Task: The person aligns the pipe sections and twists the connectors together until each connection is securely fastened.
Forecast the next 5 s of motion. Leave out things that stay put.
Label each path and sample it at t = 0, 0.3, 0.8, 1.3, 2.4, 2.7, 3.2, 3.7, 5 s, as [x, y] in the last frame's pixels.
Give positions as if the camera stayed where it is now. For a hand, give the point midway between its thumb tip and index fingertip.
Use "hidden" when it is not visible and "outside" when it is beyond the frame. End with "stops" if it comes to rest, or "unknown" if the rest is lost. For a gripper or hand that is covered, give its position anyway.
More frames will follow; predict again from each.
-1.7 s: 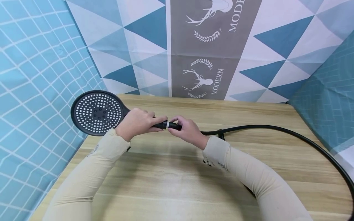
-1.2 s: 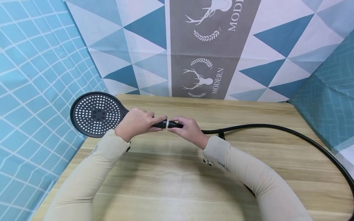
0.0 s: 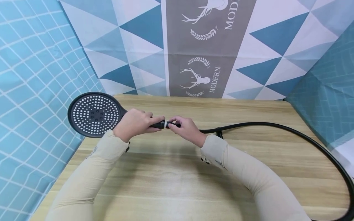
left hand: [157, 125] [157, 125] [156, 125] [150, 125] [157, 124] stops

